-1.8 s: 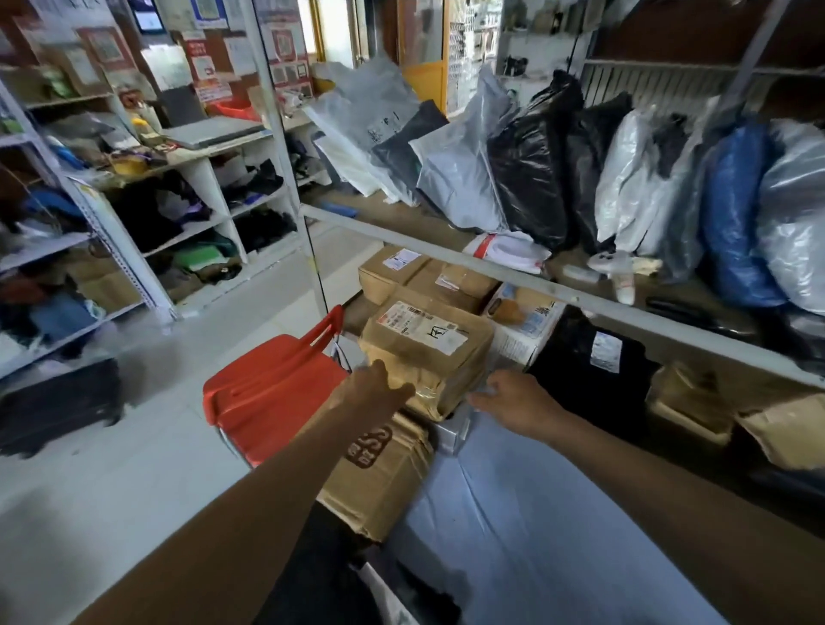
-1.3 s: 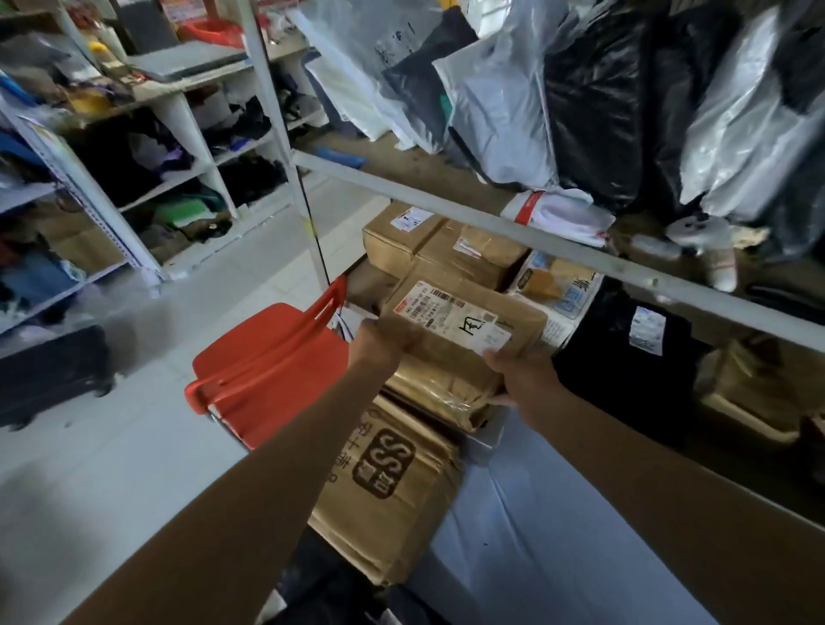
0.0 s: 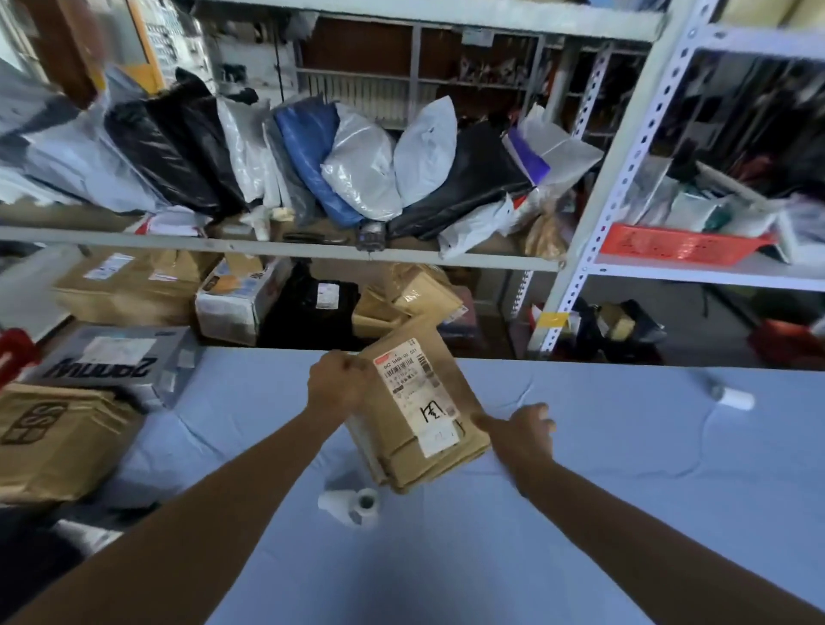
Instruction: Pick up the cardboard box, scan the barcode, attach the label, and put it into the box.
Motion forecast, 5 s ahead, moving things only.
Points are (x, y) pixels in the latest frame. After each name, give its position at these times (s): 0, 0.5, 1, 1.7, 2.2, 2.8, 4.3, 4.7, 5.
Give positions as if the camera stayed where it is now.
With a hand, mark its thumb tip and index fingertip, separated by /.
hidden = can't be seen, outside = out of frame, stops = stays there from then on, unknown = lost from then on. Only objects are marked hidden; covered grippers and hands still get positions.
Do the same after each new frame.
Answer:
brown cardboard box with red-topped shipping label: (415, 405) (478, 461) (490, 459) (479, 487) (487, 478) (474, 477) (485, 516) stops
black handheld barcode scanner: (533, 460) (533, 460) (541, 470) (549, 481) (574, 466) (550, 461) (544, 465) (554, 477) (561, 487)
white label roll with trailing backing paper: (355, 506) (355, 506) (355, 506) (355, 506) (355, 506) (355, 506) (373, 483) (446, 410) (458, 416)
left hand: (364, 362)/(356, 372) (440, 412)/(423, 406) (476, 458)/(464, 463) (455, 502)/(446, 501) (472, 481)/(453, 477) (459, 474)/(440, 470) (388, 487)/(370, 476) (438, 430)/(433, 397) (445, 426)/(442, 395)
right hand: (474, 413)/(521, 413) (500, 457)/(514, 460) (519, 460)/(536, 477) (540, 507)/(553, 480) (537, 464)/(540, 469) (516, 459)/(516, 462) (540, 481)/(558, 453) (456, 399)/(442, 396) (462, 425)/(458, 396)

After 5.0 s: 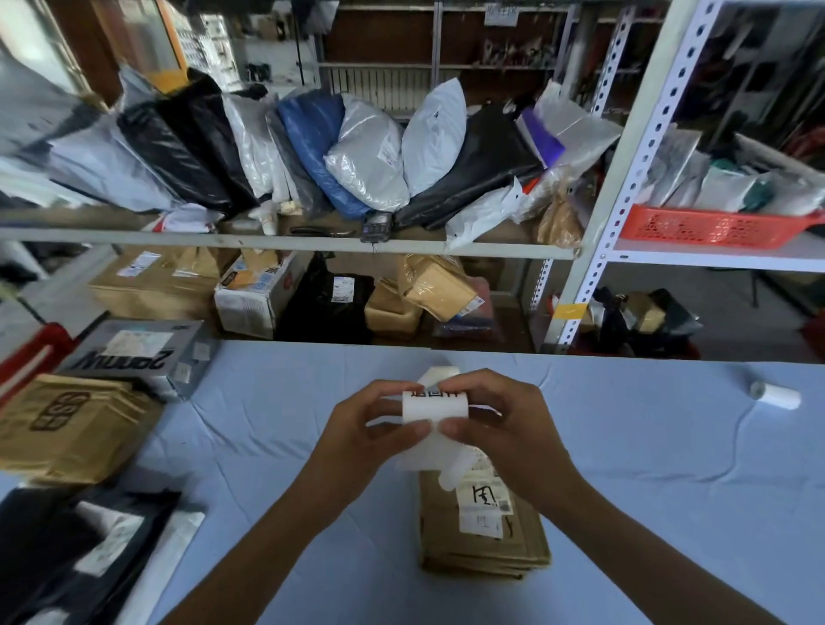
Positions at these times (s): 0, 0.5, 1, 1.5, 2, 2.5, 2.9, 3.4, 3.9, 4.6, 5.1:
brown cardboard box with red-topped shipping label: (481, 518) (481, 518) (481, 518) (481, 518) (481, 518) (481, 518) (481, 518) (481, 518) (473, 485) (621, 469) outside
black handheld barcode scanner: (566, 493) (576, 509) stops
white label roll with trailing backing paper: (434, 412) (440, 424) (456, 461) (460, 502) (366, 498) (347, 509) stops
white sticker with black Chinese characters: hidden hidden hidden (496, 428) (492, 467) (482, 454) (502, 464) (485, 513) (480, 522) (617, 506) outside
left hand: (423, 423)/(421, 390) (441, 431)/(443, 417) (476, 460)/(459, 440) (460, 524)/(458, 466) (369, 505)/(360, 486) (464, 423)/(473, 454) (492, 449)/(496, 454) (475, 494)/(471, 495) (475, 509)/(408, 465) (621, 484)/(563, 440) outside
right hand: (441, 422)/(437, 392) (459, 415)/(446, 404) (486, 444)/(473, 437) (508, 406)/(505, 429) (499, 446)/(502, 461) (503, 477)/(494, 452) (509, 444)/(509, 446) (493, 513)/(511, 495) (481, 509)/(538, 486) (638, 509)/(657, 500) outside

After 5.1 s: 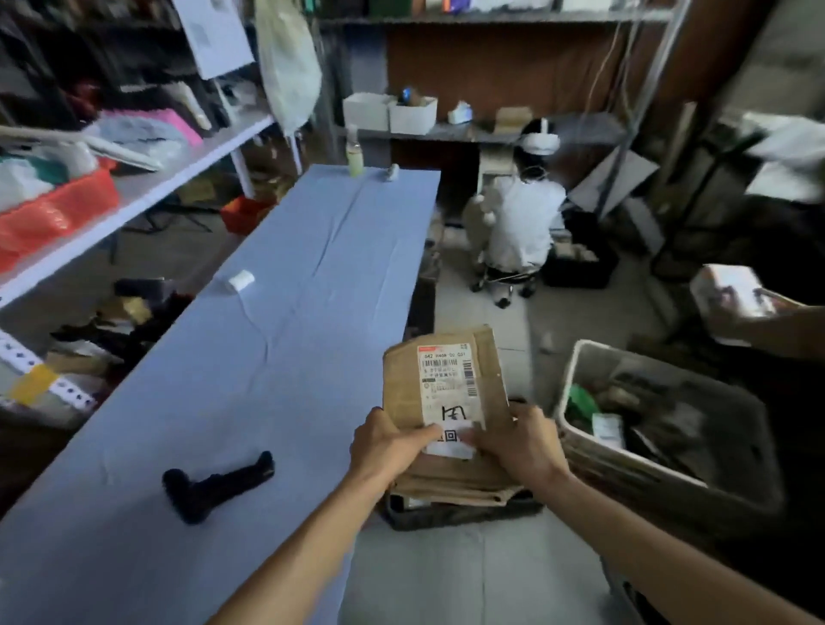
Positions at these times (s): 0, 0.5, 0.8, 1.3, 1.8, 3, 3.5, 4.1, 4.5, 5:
brown cardboard box with red-topped shipping label: (447, 412) (533, 365) (489, 313) (457, 364) (447, 386) hidden hidden hidden hidden hidden
white sticker with black Chinese characters: (450, 439) (509, 409) (487, 369) (456, 410) (450, 428) hidden hidden hidden hidden hidden
left hand: (445, 424)/(412, 420) (507, 399)/(485, 401) (481, 357)/(461, 357) (449, 397)/(440, 380) (432, 418)/(425, 405) (211, 326)/(171, 322) unknown
right hand: (459, 430)/(481, 417) (521, 402)/(531, 400) (503, 361)/(507, 361) (472, 410)/(466, 405) (469, 429)/(468, 426) (238, 309)/(240, 291) unknown

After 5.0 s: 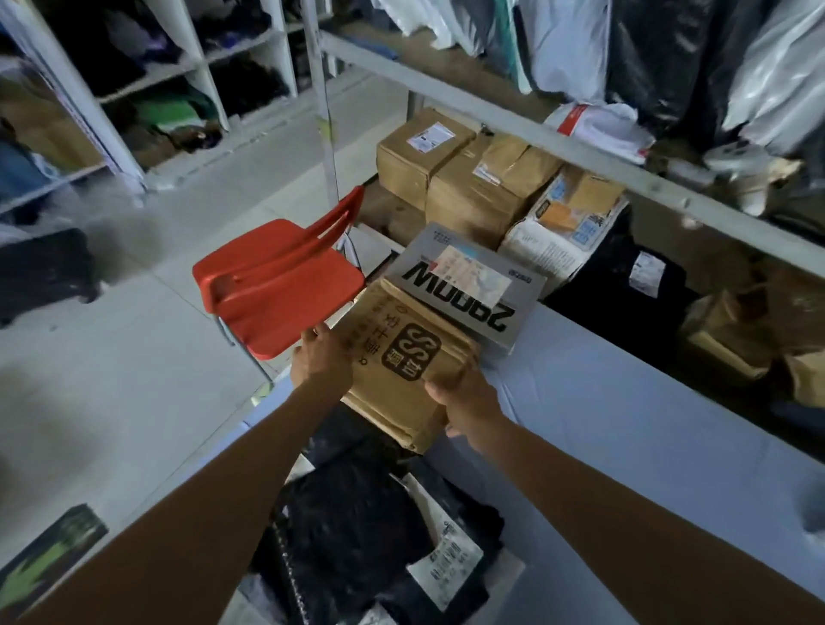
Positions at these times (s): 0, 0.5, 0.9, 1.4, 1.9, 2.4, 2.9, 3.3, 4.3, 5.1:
brown cardboard box with black SS logo: (401, 362) (449, 361) (738, 518) outside outside outside outside outside outside outside
left hand: (342, 355)/(322, 335) (403, 356)/(368, 333) (778, 568)/(712, 503) outside outside outside outside outside outside outside
right hand: (423, 379)/(444, 380) (493, 410)/(509, 408) outside outside outside outside outside outside outside outside

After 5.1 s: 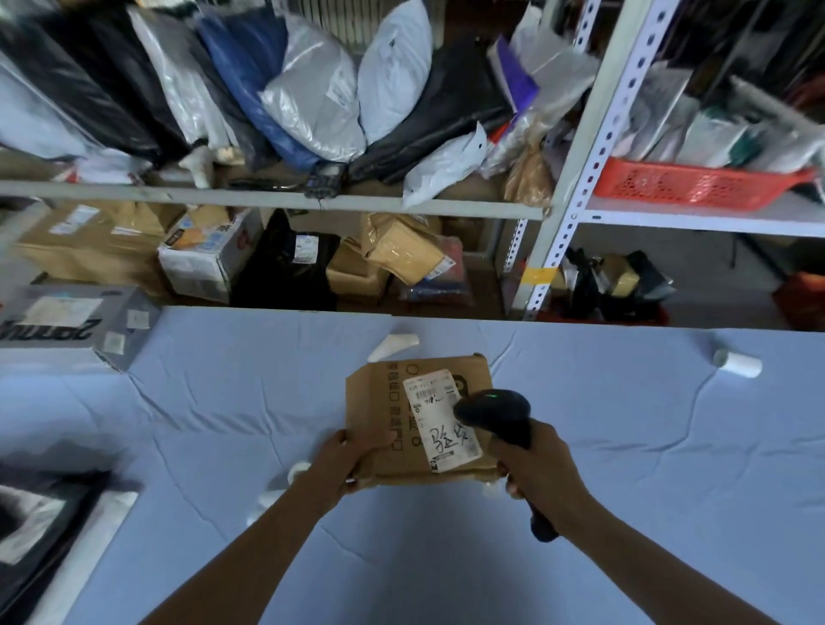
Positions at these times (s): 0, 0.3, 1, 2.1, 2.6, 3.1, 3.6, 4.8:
brown cardboard box with black SS logo: (419, 421) (420, 426) (428, 433) (435, 442) stops
black handheld barcode scanner: (509, 441) (494, 432) (498, 438) (536, 450) (523, 460) (530, 500) stops
white label roll with trailing backing paper: (286, 485) (286, 485) (286, 485) (286, 485) (314, 456) (372, 386) (406, 372) (393, 396)
left hand: (398, 440)/(384, 436) (406, 449)/(393, 445) (412, 449)/(397, 447) (342, 436)/(323, 424) (330, 464)/(321, 444) (368, 406)/(379, 361) (401, 378)/(406, 344) (408, 394)/(405, 377)
right hand: (493, 443)/(492, 449) (480, 433)/(474, 438) (485, 443)/(481, 446) (522, 471)/(541, 458) (523, 473)/(551, 452) (374, 377)/(378, 371) (409, 365)/(419, 355) (412, 370)/(409, 377)

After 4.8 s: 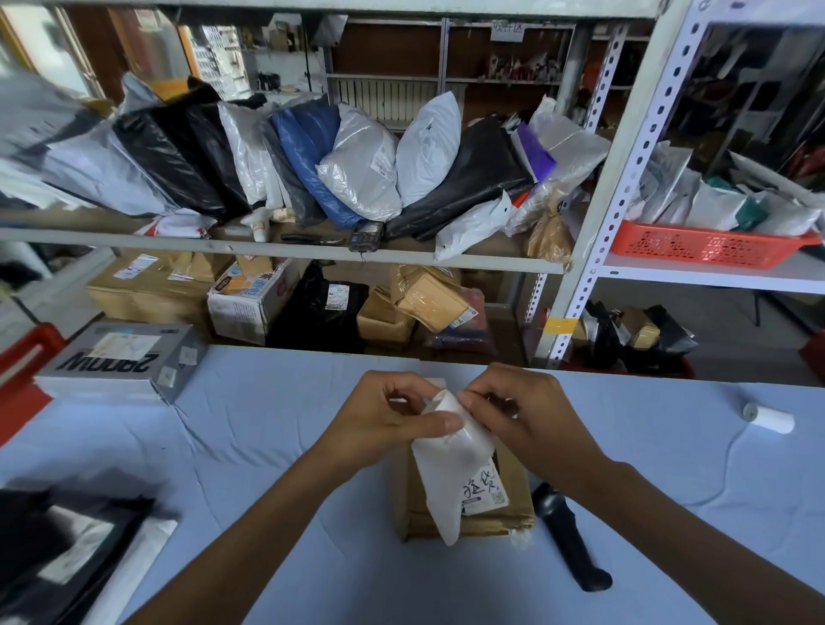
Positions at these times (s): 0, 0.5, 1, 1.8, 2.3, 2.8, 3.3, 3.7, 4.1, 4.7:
brown cardboard box with black SS logo: (467, 490) (467, 490) (467, 490) (467, 490) (467, 490) (467, 490) (461, 469) (475, 440) (701, 504) outside
white label roll with trailing backing paper: (445, 419) (452, 418) (366, 437) (338, 501) (338, 501) (338, 501) (338, 501) (338, 501) hidden hidden
white sticker with black Chinese characters: hidden (476, 437) (509, 417) (467, 431) (494, 413) (474, 480) (474, 494) (484, 467) (705, 536) hidden
left hand: (457, 418)/(453, 404) (457, 423)/(461, 404) (381, 443)/(371, 418) (449, 408)/(448, 437) (484, 396)/(482, 402) (464, 467)/(460, 464) (466, 480)/(399, 444) (480, 451)/(414, 427) (724, 524)/(639, 444) unknown
right hand: (461, 397)/(457, 404) (470, 386)/(471, 403) (513, 390)/(511, 410) (477, 414)/(488, 427) (505, 405)/(516, 386) (488, 480)/(504, 462) (480, 488)/(531, 463) (497, 459)/(529, 453) (732, 544)/(804, 590) unknown

